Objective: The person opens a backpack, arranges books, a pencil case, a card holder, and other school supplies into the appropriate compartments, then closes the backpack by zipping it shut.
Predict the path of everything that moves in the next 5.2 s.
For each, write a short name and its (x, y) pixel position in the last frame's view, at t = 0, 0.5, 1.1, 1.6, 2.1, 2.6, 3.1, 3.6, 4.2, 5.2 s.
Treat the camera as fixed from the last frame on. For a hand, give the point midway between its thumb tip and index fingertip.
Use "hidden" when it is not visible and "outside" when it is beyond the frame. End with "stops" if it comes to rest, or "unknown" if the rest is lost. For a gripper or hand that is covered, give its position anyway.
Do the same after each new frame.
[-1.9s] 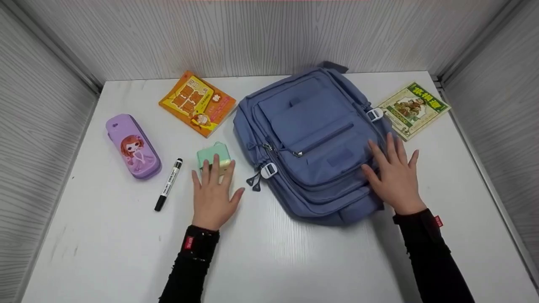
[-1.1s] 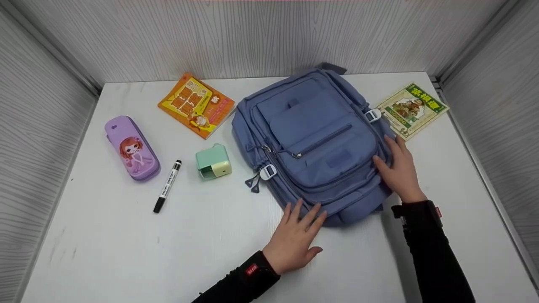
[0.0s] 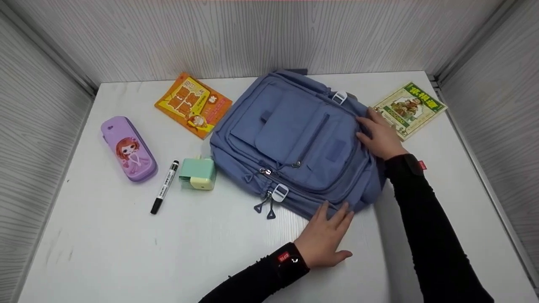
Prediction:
left hand: (348, 228) (345, 221) (270, 177) (261, 181) (267, 190) (269, 191) (266, 190) (254, 188) (251, 187) (324, 200)
right hand: (354, 122) (347, 116) (290, 190) (271, 231) (268, 222) (289, 217) (320, 225) (342, 221) (368, 189) (375, 163)

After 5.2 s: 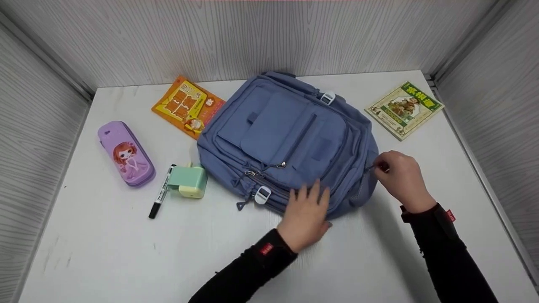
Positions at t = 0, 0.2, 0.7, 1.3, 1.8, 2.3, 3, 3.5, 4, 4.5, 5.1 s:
blue backpack: (288, 144) (288, 144) (288, 146) (299, 153) (298, 157) (298, 155) (297, 154) (294, 156) stops
left hand: (323, 201) (332, 201) (325, 192) (316, 210) (285, 205) (314, 207) (319, 208) (306, 213) (304, 221) (301, 220) (274, 215)
right hand: (373, 163) (372, 164) (376, 163) (396, 149) (391, 149) (389, 156) (384, 149) (366, 131) (361, 132) (325, 181) (321, 198)

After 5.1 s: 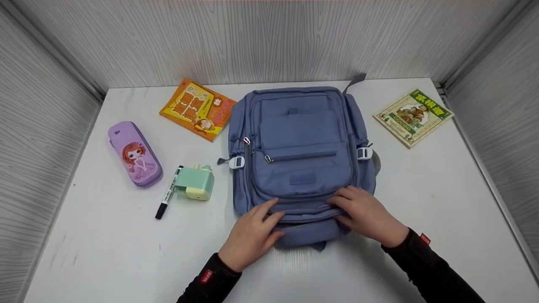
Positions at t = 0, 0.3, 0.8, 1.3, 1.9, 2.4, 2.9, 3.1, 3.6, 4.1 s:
orange book: (198, 109) (198, 109) (198, 109) (198, 109) (199, 107) (198, 110) (193, 117) (192, 118) (192, 121) (191, 114)
left hand: (281, 219) (277, 217) (246, 174) (198, 120) (205, 126) (211, 132) unknown
right hand: (329, 204) (330, 201) (330, 188) (335, 170) (335, 171) (334, 172) (334, 174) stops

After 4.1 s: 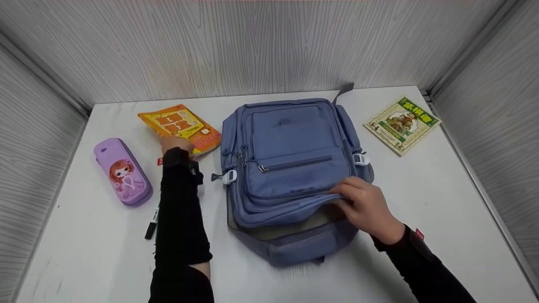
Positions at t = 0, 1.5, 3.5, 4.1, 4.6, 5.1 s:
blue backpack: (294, 178) (293, 161) (291, 172) (294, 177) stops
orange book: (181, 130) (295, 249) hidden hidden hidden hidden
left hand: (176, 138) (242, 229) (305, 205) (261, 210) (262, 216) (262, 217)
right hand: (327, 192) (333, 145) (327, 152) (320, 200) (357, 150) (396, 130)

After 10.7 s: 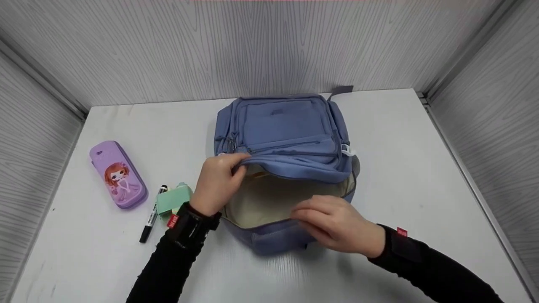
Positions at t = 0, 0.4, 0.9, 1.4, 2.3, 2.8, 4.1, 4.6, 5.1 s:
blue backpack: (286, 170) (285, 170) (285, 170) (287, 172) (283, 164) (282, 162) (286, 163) (288, 154) (287, 150)
left hand: (245, 157) (250, 198) (256, 217) (270, 225) (307, 225) (317, 225) (226, 178) (243, 188) (249, 190)
right hand: (291, 211) (295, 194) (296, 212) (308, 212) (329, 180) (335, 173) (297, 227) (325, 204) (307, 208)

